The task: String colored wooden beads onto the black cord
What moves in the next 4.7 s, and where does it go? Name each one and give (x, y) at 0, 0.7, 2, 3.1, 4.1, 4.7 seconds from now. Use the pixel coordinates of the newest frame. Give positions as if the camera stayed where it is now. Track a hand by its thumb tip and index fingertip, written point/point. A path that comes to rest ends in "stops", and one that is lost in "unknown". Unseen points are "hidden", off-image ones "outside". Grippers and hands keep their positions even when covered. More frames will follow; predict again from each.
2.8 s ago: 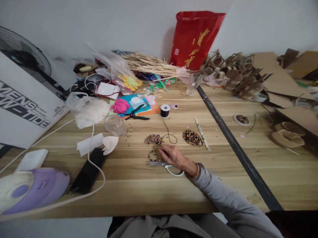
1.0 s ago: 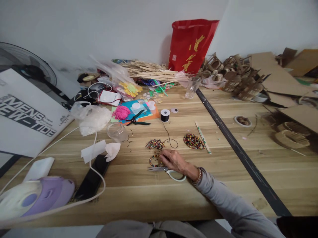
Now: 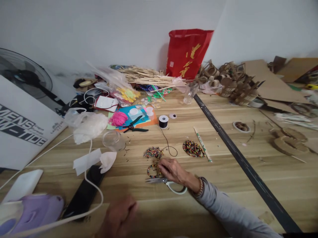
white-handled scissors: (167, 182) (167, 182) (167, 182) (167, 182) (169, 177) (170, 154)
colored wooden bead bracelet: (154, 171) (154, 168) (153, 166) (152, 167) (149, 159) (151, 164)
black cord: (169, 147) (168, 147) (167, 145) (166, 147) (165, 145) (162, 140)
left hand: (134, 207)/(137, 215) (161, 164)/(157, 166) (155, 158)/(154, 163) (157, 163)/(157, 167) (151, 155)/(154, 157) (153, 157)/(155, 161)
right hand: (160, 167)/(161, 172) (160, 161)/(160, 166) (159, 162)/(159, 167) (165, 164)/(161, 158) (178, 183)/(164, 174) (177, 162)/(167, 154)

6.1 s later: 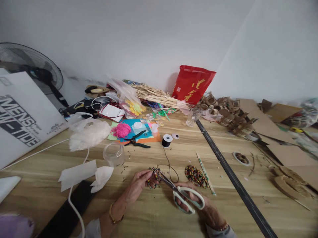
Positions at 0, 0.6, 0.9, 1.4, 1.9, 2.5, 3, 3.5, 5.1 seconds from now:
right hand: (191, 197)/(176, 188) (186, 196)/(173, 190) (187, 196)/(174, 189) (187, 196)/(172, 193) (186, 192)/(175, 200) (179, 191)/(172, 194) (176, 193)/(174, 196) (178, 192)/(174, 195) unknown

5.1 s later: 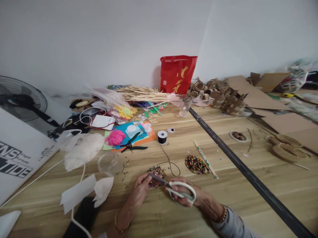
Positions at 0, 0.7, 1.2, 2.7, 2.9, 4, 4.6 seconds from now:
white-handled scissors: hidden (179, 186) (176, 188) hidden (176, 184) (165, 200) (165, 200)
colored wooden bead bracelet: (154, 181) (155, 180) (158, 182) (158, 182) (158, 182) (164, 189) (176, 188)
left hand: (154, 176)/(158, 176) (155, 176)/(157, 178) (159, 180)/(160, 184) (158, 181)/(160, 185) (158, 182)/(160, 184) (164, 186)/(166, 186) (166, 189)/(168, 191)

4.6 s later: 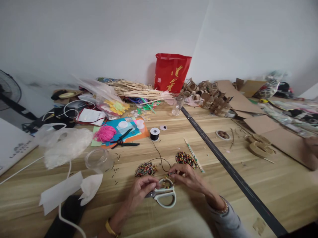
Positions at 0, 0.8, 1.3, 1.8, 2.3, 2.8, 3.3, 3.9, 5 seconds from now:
colored wooden bead bracelet: (167, 182) (187, 161) hidden hidden hidden hidden hidden hidden hidden
black cord: (161, 159) (161, 159) (157, 158) (156, 151) (155, 151) (156, 154) (157, 156) (158, 156) hidden
left hand: (157, 184)/(159, 185) (150, 177)/(151, 178) (139, 168)/(140, 168) (139, 169)/(143, 162) (143, 171)/(145, 164) (145, 169)/(147, 170) (151, 172)/(153, 176) (151, 172)/(154, 174) (149, 179)/(150, 183)
right hand: (171, 176)/(169, 176) (187, 153)/(185, 154) (162, 167)/(161, 170) (152, 163)/(150, 165) (152, 164)/(152, 166) (156, 164)/(156, 168) (154, 174)/(150, 174) (154, 171)/(152, 173) unknown

